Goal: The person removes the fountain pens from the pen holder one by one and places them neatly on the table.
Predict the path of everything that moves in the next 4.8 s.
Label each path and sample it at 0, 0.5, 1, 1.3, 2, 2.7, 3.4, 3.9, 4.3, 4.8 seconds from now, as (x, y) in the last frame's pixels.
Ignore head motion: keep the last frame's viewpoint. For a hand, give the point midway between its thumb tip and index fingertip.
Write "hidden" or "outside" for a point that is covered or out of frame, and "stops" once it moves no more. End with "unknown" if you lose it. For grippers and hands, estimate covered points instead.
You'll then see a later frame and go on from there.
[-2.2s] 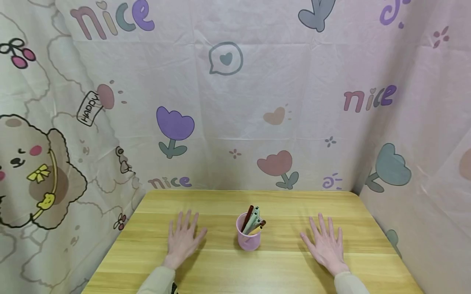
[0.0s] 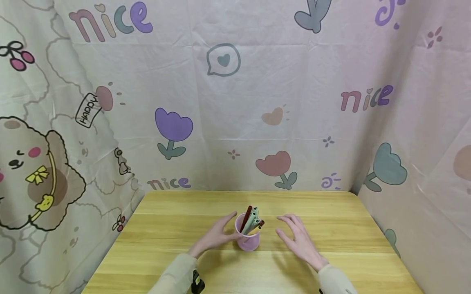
yellow fountain pen: (253, 232) (253, 232) (253, 232) (253, 232) (253, 232) (254, 231) (255, 230) (258, 227) (261, 225) (265, 219)
right hand: (274, 226) (267, 229) (257, 232) (254, 232) (253, 233) (253, 232) (258, 229) (261, 226) (267, 221) (276, 215)

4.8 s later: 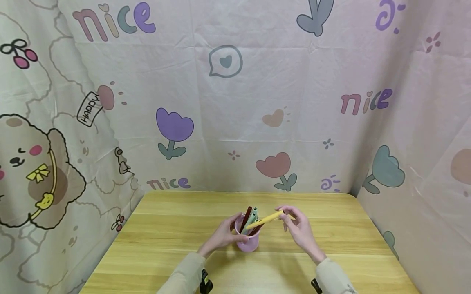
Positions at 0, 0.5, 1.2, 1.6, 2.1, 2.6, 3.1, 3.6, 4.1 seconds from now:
yellow fountain pen: (266, 220) (274, 213) (284, 228) (282, 230) (286, 239) (290, 245) (289, 247) (286, 249) (285, 250)
right hand: (276, 216) (288, 208) (289, 209) (288, 218) (288, 224) (285, 227) (282, 230) (277, 234) (276, 236)

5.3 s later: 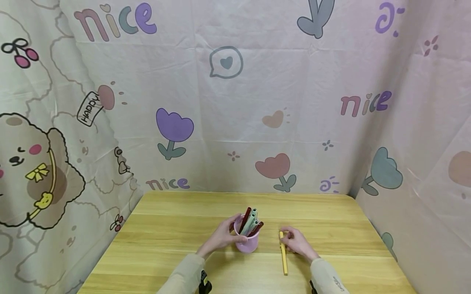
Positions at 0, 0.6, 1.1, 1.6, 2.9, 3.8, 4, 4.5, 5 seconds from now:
right hand: (276, 238) (276, 239) (276, 239) (276, 239) (258, 226) (251, 228) (251, 227) (253, 224) (258, 219)

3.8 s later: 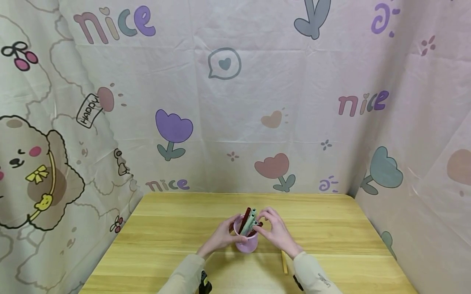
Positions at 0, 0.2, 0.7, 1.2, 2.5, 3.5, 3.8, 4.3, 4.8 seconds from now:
mint green fountain pen: (249, 229) (249, 229) (251, 228) (253, 226) (266, 213) (286, 223) (290, 230) (293, 240) (294, 247)
right hand: (250, 228) (250, 227) (252, 224) (257, 219) (275, 204) (286, 205) (287, 210) (288, 221) (287, 227)

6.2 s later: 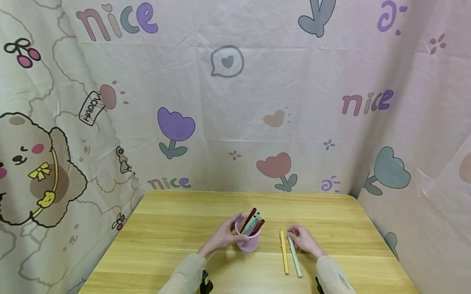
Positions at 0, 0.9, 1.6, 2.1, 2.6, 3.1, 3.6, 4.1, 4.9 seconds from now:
right hand: (285, 236) (285, 241) (284, 240) (284, 240) (284, 240) (284, 240) (284, 240) (284, 238) (273, 226)

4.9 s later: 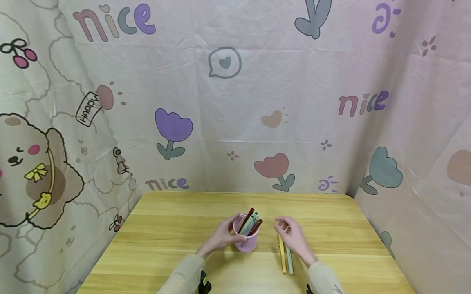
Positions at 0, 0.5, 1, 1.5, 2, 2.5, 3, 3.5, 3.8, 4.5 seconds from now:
dark red fountain pen: (254, 229) (254, 229) (253, 230) (253, 231) (253, 230) (255, 229) (259, 226) (264, 223) (269, 219) (288, 227)
right hand: (271, 226) (256, 224) (252, 227) (252, 228) (253, 228) (255, 225) (260, 222) (271, 214) (277, 211) (288, 209)

